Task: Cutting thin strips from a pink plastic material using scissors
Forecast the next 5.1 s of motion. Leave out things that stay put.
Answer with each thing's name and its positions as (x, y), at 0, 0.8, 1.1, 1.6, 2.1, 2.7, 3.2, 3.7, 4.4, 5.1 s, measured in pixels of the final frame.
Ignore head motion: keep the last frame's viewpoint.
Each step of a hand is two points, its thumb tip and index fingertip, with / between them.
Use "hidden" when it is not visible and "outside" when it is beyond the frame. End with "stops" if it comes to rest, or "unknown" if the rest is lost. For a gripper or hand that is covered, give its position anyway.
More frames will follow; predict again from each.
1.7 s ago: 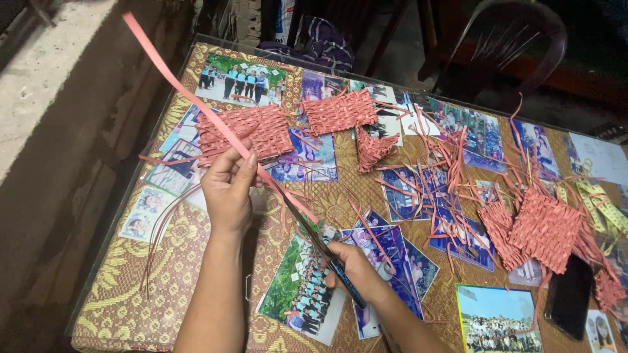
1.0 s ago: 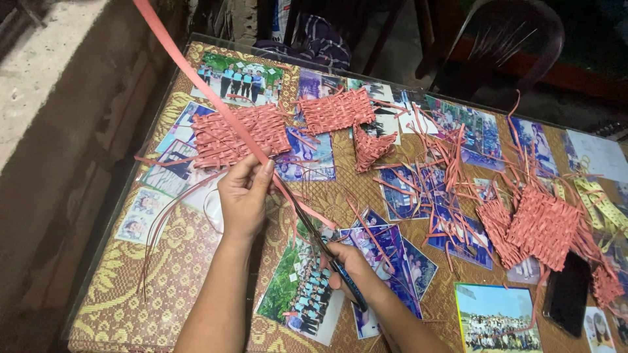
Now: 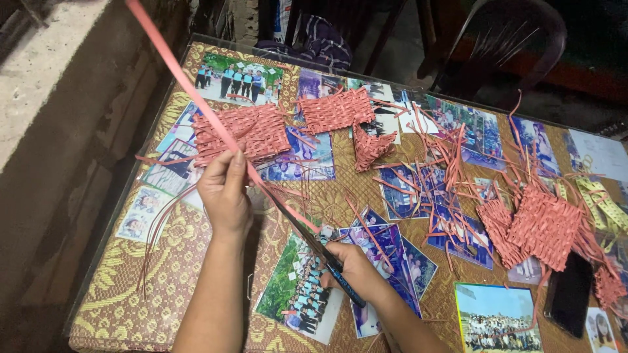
long pink plastic strip: (228, 139) (242, 141) (241, 144) (242, 145) (229, 149) (251, 155) (251, 154) (250, 155) (271, 164) (273, 169)
left hand: (243, 156)/(242, 147) (261, 162)/(263, 168) (258, 163)/(261, 167) (256, 162)/(258, 167) (234, 154)/(232, 152) (257, 161)/(254, 164) (257, 161)/(253, 164) (255, 161)/(251, 164) (270, 165)/(270, 170) (270, 166)/(270, 173)
right hand: (318, 279)/(323, 271) (316, 280)/(316, 267) (316, 274)/(319, 270) (318, 277)/(322, 271) (323, 279)/(323, 272) (339, 282)/(318, 268) (333, 274)/(320, 269) (316, 275)/(321, 271) (338, 274)/(321, 263) (321, 270)/(324, 264)

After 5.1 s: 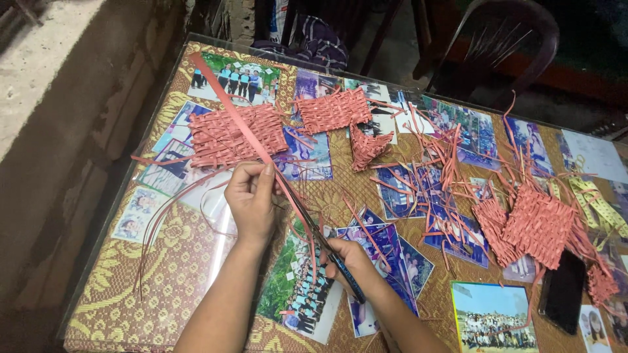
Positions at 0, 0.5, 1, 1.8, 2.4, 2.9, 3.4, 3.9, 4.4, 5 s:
black scissors with blue handles: (325, 246) (320, 252) (321, 251) (320, 253) (315, 252) (312, 258) (312, 264) (313, 258) (313, 260) (318, 259)
long pink plastic strip: (272, 168) (247, 173) (266, 182) (269, 186) (253, 185) (258, 189) (258, 193) (257, 189) (256, 195) (272, 203)
left hand: (269, 165)/(269, 172) (232, 151)/(230, 153) (253, 159)/(248, 164) (252, 160)/(247, 163) (227, 156)/(229, 160) (238, 165)/(240, 177) (234, 168)/(238, 181) (226, 161)/(234, 171) (227, 154)/(228, 168) (249, 160)/(248, 179)
right hand: (319, 269)/(323, 263) (321, 276)/(320, 270) (335, 280)/(314, 265) (312, 271)/(322, 268) (308, 275)/(316, 270) (312, 285)/(308, 274) (308, 292)/(310, 280) (308, 283)/(313, 277) (311, 283)/(312, 282) (330, 283)/(307, 278)

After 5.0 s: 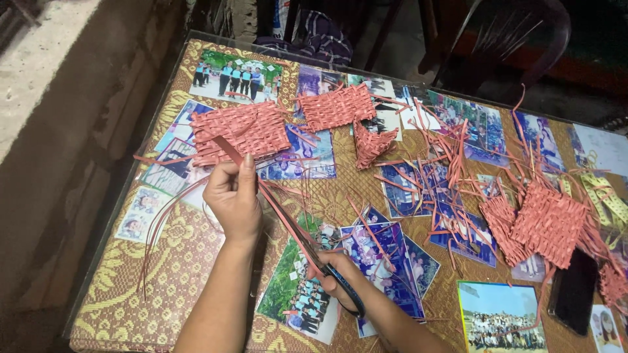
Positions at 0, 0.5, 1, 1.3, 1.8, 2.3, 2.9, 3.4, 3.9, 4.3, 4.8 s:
long pink plastic strip: (273, 203) (272, 206) (269, 197) (271, 203) (282, 204) (281, 204) (279, 204) (290, 206) (287, 207) (278, 205) (285, 207)
left hand: (249, 159)/(248, 179) (244, 159)/(243, 177) (227, 155)/(226, 156) (231, 156)/(228, 159) (252, 159)/(247, 167) (250, 158)/(246, 166) (243, 156)/(240, 160) (265, 163)/(258, 169) (260, 162)/(255, 168) (244, 158)/(239, 150) (252, 159)/(246, 150)
right hand: (332, 283)/(309, 277) (327, 281)/(314, 280) (322, 272)/(315, 278) (321, 277)/(312, 276) (331, 278)/(313, 271) (323, 275)/(316, 273) (313, 273)/(314, 269) (323, 273)/(319, 270) (315, 275)/(317, 269) (317, 276)/(319, 271) (323, 274)/(319, 270)

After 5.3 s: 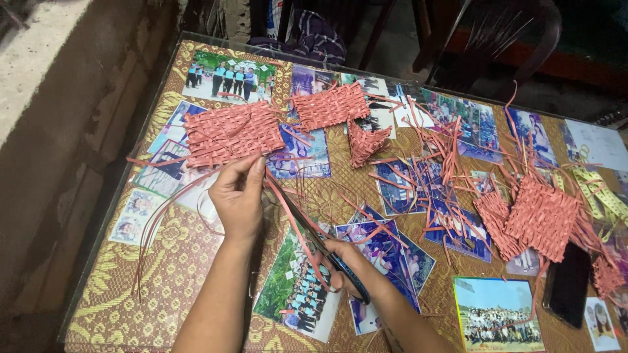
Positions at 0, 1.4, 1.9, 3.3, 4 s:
black scissors with blue handles: (324, 248) (321, 246) (322, 246) (324, 233) (337, 244)
long pink plastic strip: (287, 211) (293, 202) (299, 203) (273, 203) (316, 207)
left hand: (262, 163)/(258, 155) (253, 161)/(252, 154) (261, 166)/(260, 165) (235, 161)/(240, 169) (277, 163)/(276, 153)
right hand: (333, 280)/(316, 266) (307, 278)/(315, 258) (306, 274)/(325, 248) (324, 270)/(339, 249) (323, 256)/(327, 246)

